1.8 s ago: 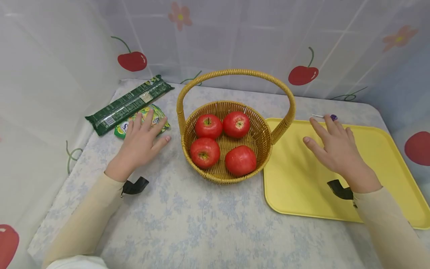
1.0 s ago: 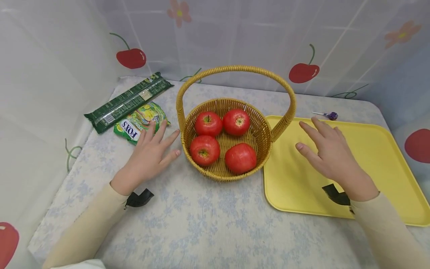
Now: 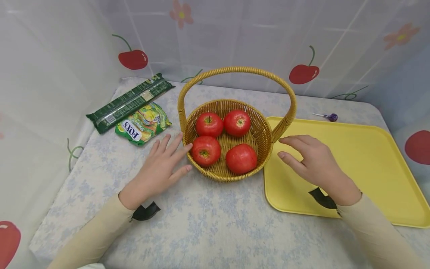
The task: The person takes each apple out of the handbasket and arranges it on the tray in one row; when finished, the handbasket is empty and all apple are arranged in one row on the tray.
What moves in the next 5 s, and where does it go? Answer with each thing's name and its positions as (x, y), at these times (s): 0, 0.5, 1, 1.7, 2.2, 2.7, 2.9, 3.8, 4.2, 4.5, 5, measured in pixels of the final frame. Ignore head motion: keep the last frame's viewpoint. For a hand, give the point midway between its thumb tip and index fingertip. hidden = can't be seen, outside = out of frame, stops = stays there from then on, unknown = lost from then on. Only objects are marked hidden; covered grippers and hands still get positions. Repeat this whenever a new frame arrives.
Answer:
red apple: (241, 159) (241, 159) (241, 159) (239, 160) (239, 158) (239, 151) stops
right hand: (280, 147) (259, 153) (240, 149) (237, 155) (237, 154) (238, 152) (237, 149) stops

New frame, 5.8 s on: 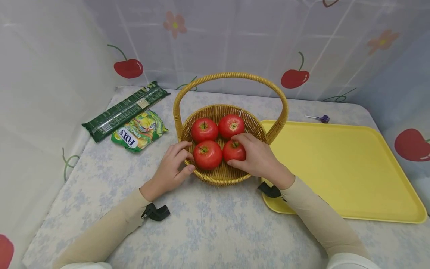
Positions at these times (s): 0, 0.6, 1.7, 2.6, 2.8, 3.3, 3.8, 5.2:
red apple: (235, 152) (235, 153) (237, 150) (248, 148) (257, 150) (278, 156) (292, 151) (279, 145)
right hand: (232, 151) (233, 152) (235, 151) (248, 150) (256, 152) (280, 161) (293, 154) (276, 144)

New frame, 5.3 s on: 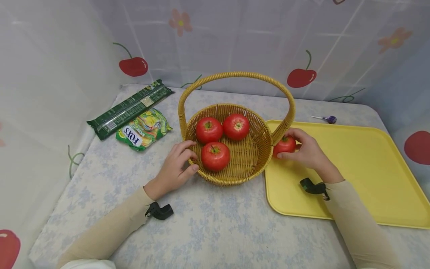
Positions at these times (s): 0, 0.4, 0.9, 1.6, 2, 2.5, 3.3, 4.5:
right hand: (281, 145) (281, 145) (282, 142) (287, 138) (301, 133) (299, 142) (252, 153) (215, 156)

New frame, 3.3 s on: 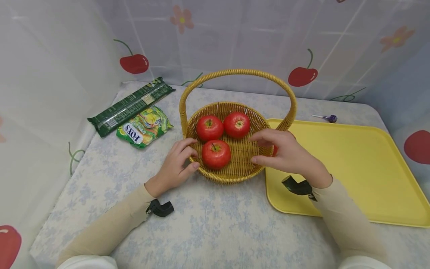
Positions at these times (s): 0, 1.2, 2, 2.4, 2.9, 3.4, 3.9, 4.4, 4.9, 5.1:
red apple: (216, 154) (216, 155) (218, 155) (218, 155) (219, 157) (218, 160) (219, 160) (220, 160) (226, 155) (235, 152)
right hand: (253, 152) (216, 155) (219, 159) (220, 160) (219, 158) (217, 162) (219, 163) (218, 163) (225, 158) (234, 154)

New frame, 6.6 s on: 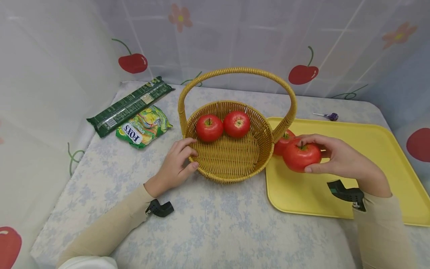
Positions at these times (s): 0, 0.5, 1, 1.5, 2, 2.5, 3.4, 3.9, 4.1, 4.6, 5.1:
red apple: (302, 155) (308, 152) (313, 150) (316, 148) (315, 145) stops
right hand: (302, 157) (307, 154) (313, 151) (318, 148) (314, 146) (315, 145) stops

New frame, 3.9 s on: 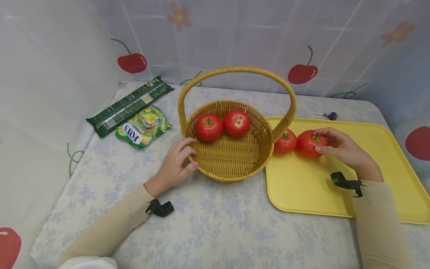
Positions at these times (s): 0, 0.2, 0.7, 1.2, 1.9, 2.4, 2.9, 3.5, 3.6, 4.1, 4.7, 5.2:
right hand: (316, 142) (315, 142) (315, 142) (315, 142) (315, 141) (315, 141) (315, 141) (315, 141) (315, 141) (315, 140) (319, 137) (320, 134)

